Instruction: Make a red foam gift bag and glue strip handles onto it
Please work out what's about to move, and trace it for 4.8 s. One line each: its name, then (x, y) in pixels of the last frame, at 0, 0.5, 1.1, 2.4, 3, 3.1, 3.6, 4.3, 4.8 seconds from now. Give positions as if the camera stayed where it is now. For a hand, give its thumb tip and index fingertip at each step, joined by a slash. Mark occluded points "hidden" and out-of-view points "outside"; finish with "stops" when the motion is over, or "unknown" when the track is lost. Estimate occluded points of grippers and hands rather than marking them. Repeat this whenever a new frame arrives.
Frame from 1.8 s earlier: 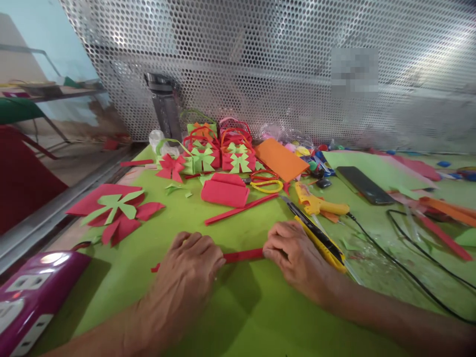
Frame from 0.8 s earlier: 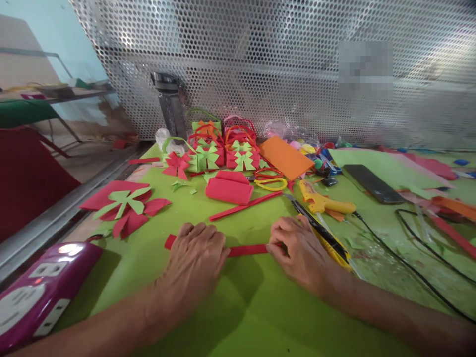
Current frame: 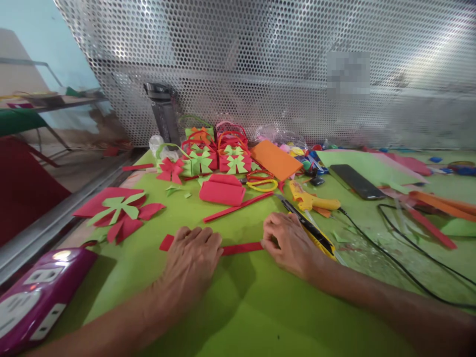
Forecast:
red foam handle strip: (229, 250) (240, 247) (236, 252) (225, 259) (225, 258) (226, 258) stops
left hand: (211, 245)/(214, 253) (216, 250)/(238, 246) (217, 259)/(228, 255) (214, 262)/(222, 262) (214, 264)/(219, 270) (214, 263)/(219, 270) (207, 263)/(219, 270) (216, 265)/(220, 270) (209, 258)/(224, 265)
right hand: (267, 240)/(271, 249) (268, 237)/(267, 243) (259, 237)/(257, 241) (235, 255)/(244, 259) (248, 255)/(259, 253) (255, 251)/(265, 251) (279, 236)/(286, 240) (245, 250)/(255, 249) (273, 225)/(275, 233)

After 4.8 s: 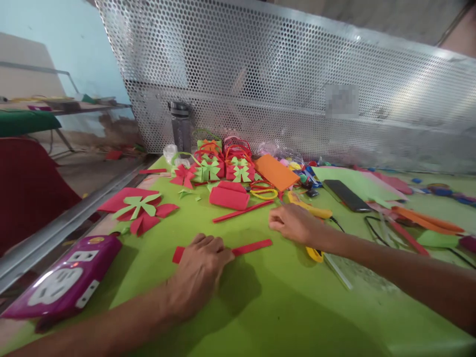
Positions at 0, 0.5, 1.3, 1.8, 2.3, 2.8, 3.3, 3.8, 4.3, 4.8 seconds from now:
red foam handle strip: (235, 252) (242, 246) (226, 250) (223, 251) (223, 248) (224, 249) (227, 249) (237, 248) (234, 248) (247, 247)
left hand: (218, 252)/(231, 261) (244, 245)/(247, 243) (206, 245)/(206, 256) (206, 248)/(205, 258) (202, 241)/(194, 253) (198, 243)/(193, 253) (200, 244)/(209, 238) (208, 250)/(229, 248) (155, 253)/(181, 251) (226, 244)/(229, 250)
right hand: (275, 227)/(276, 233) (254, 247)/(249, 244) (260, 250)/(255, 258) (252, 252)/(256, 260) (248, 243)/(255, 254) (249, 245)/(253, 253) (248, 246)/(249, 247) (247, 246)/(246, 243) (247, 245)/(248, 244) (256, 239)/(252, 237)

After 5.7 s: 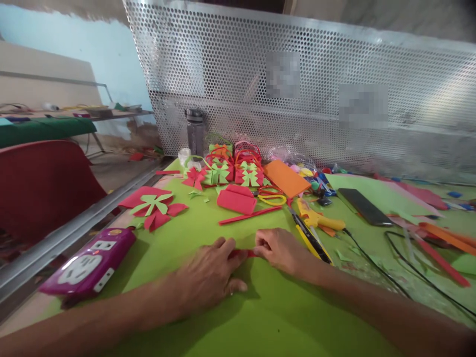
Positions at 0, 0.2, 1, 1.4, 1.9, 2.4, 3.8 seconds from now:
red foam handle strip: (248, 254) (241, 253) (243, 253) (250, 236) (254, 242) (246, 239) (239, 243)
left hand: (247, 285)/(245, 256) (221, 282)/(220, 253) (222, 251)/(228, 252) (226, 234)/(231, 244) (231, 243)/(238, 251) (230, 234)/(215, 246) (251, 296)/(239, 245)
right hand: (256, 249)/(260, 252) (258, 249)/(260, 253) (253, 250)/(257, 250) (262, 237)/(265, 245) (269, 246)/(262, 252) (266, 237)/(274, 246) (247, 241)/(253, 244)

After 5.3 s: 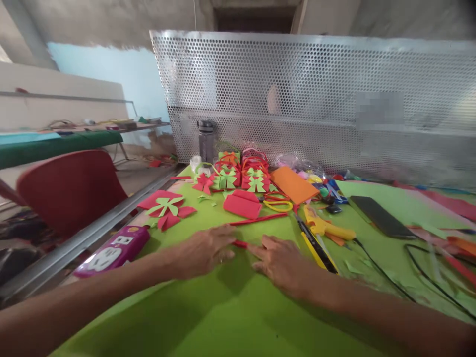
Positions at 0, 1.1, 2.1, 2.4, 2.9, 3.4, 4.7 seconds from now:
red foam handle strip: (241, 244) (245, 255) stops
left hand: (232, 254)/(239, 240) (248, 257)/(229, 256) (213, 245)/(197, 244) (203, 241)/(186, 243) (208, 242)/(189, 245) (208, 219)/(203, 222) (199, 245)/(187, 247)
right hand: (254, 267)/(249, 253) (248, 288)/(247, 263) (249, 286)/(246, 259) stops

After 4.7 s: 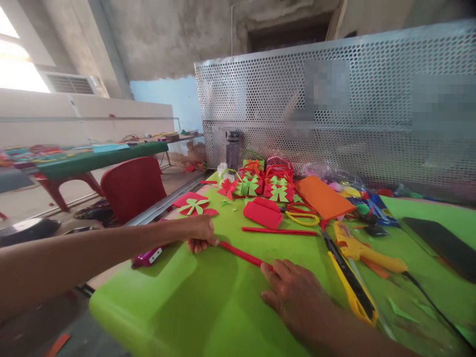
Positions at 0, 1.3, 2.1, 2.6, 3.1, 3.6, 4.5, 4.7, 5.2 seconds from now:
red foam handle strip: (260, 263) (265, 255) (271, 239) (279, 243) (279, 236) (255, 234) (252, 237) stops
folded red foam bag body: (263, 213) (263, 213) (263, 213) (263, 213) (263, 213) (266, 216) (248, 213) (248, 207) (249, 207)
left hand: (218, 244)/(208, 244) (251, 251)/(251, 256) (278, 247)/(272, 260) (276, 260)/(267, 271) (247, 212)/(249, 203) (259, 222)/(278, 208) (242, 221)/(255, 204) (240, 219)/(252, 199) (244, 219)/(252, 196)
right hand: (263, 293)/(260, 267) (274, 263)/(271, 243) (278, 230)/(275, 229) (299, 211)/(289, 221) (287, 224)/(286, 229) (277, 247)/(282, 225) (281, 224)/(278, 226) (270, 231)/(267, 229) (271, 241)/(270, 241)

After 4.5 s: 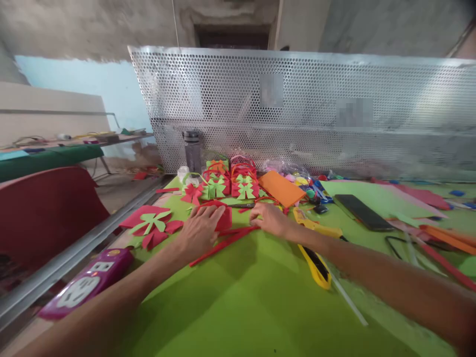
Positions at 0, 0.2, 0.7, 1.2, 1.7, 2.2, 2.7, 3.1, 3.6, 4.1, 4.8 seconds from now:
red foam handle strip: (227, 242) (225, 242) (228, 246) (250, 245) (250, 271) stops
folded red foam bag body: (219, 217) (216, 212) (217, 212) (222, 219) (235, 231) (241, 232) (245, 239) (244, 241) (245, 245) (244, 249) (241, 240)
left hand: (214, 228)/(225, 207) (211, 227)/(222, 203) (216, 226)/(221, 200) (220, 233)/(224, 203) (232, 243)/(235, 213) (239, 244)/(239, 213) (244, 257)/(249, 227) (248, 260)/(251, 234) (253, 262)/(254, 238) (252, 262)/(257, 240) (244, 252)/(250, 230)
right hand: (252, 222)/(250, 224) (243, 231)/(240, 230) (246, 241)/(244, 241) (273, 221)/(266, 227) (275, 213)/(275, 209) (283, 246)/(287, 249) (257, 243)/(264, 262) (257, 257)/(257, 258) (257, 259)/(261, 262) (258, 259)/(266, 266) (257, 240)/(267, 253)

